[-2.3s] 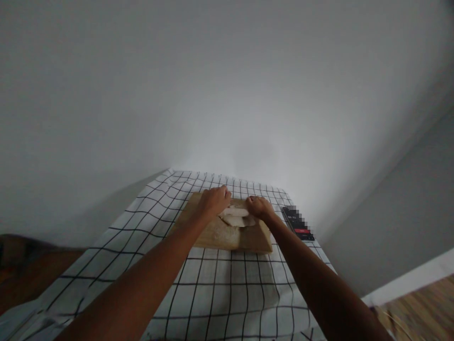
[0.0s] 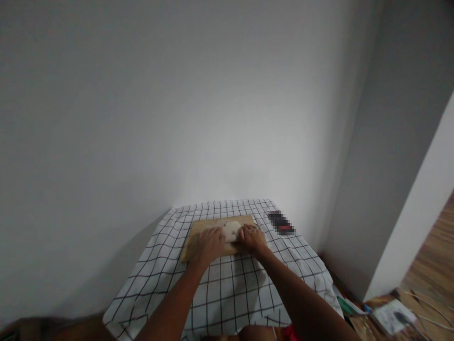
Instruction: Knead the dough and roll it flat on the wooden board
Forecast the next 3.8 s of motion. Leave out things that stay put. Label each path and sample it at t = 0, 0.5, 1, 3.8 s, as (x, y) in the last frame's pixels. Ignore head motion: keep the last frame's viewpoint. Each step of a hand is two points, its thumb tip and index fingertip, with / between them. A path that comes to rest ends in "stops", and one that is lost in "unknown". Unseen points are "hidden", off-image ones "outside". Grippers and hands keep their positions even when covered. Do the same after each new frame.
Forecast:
wooden rolling pin: (228, 239) (229, 233) (232, 223) (231, 241)
left hand: (222, 236)/(223, 230) (224, 226)/(223, 225) (229, 211)/(223, 218) (226, 236)/(225, 232)
right hand: (241, 230)/(242, 234) (240, 221)/(242, 225) (238, 207)/(241, 213) (244, 233)/(243, 236)

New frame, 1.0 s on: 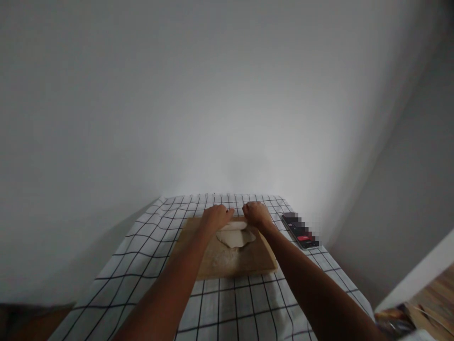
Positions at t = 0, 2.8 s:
wooden rolling pin: (236, 224) (236, 254)
flat piece of pale dough: (236, 236) (239, 244)
left hand: (233, 209)/(224, 217) (229, 249)/(228, 240)
right hand: (246, 205)/(248, 211) (255, 246)/(252, 247)

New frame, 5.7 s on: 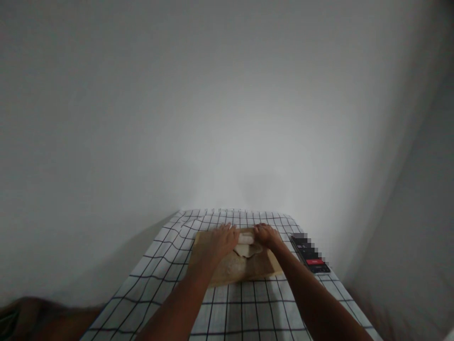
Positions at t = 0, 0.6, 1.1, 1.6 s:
wooden rolling pin: (241, 240) (243, 257) (244, 248) (245, 236)
left hand: (236, 234)/(237, 230) (235, 261)/(238, 249) (240, 243)/(239, 237) (244, 224)/(240, 224)
right hand: (257, 230)/(255, 231) (259, 253)/(258, 254) (257, 239)/(259, 239) (255, 230)/(257, 228)

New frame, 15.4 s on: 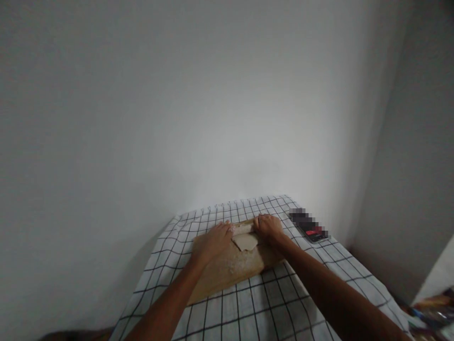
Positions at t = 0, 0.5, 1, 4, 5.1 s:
wooden rolling pin: (241, 228) (238, 226) (239, 227) (243, 245) (235, 255)
right hand: (257, 220)/(260, 223) (256, 218)/(260, 221) (257, 218)/(259, 222) (253, 246)/(259, 234) (248, 258)/(260, 243)

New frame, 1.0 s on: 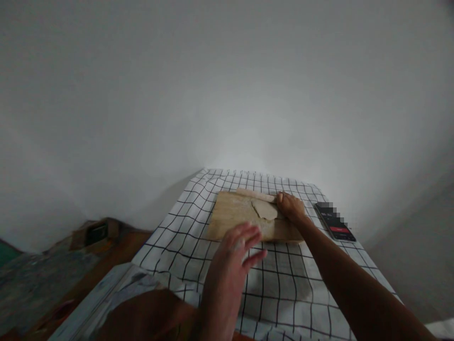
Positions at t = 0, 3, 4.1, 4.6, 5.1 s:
wooden rolling pin: (260, 196) (263, 212) (254, 217) (257, 217) (259, 212)
flat piece of pale dough: (264, 209) (267, 205) (257, 205) (254, 204) (258, 207)
right hand: (281, 195)/(281, 199) (272, 217)/(280, 209) (265, 224)/(279, 217) (267, 223)/(280, 219) (273, 215)/(283, 214)

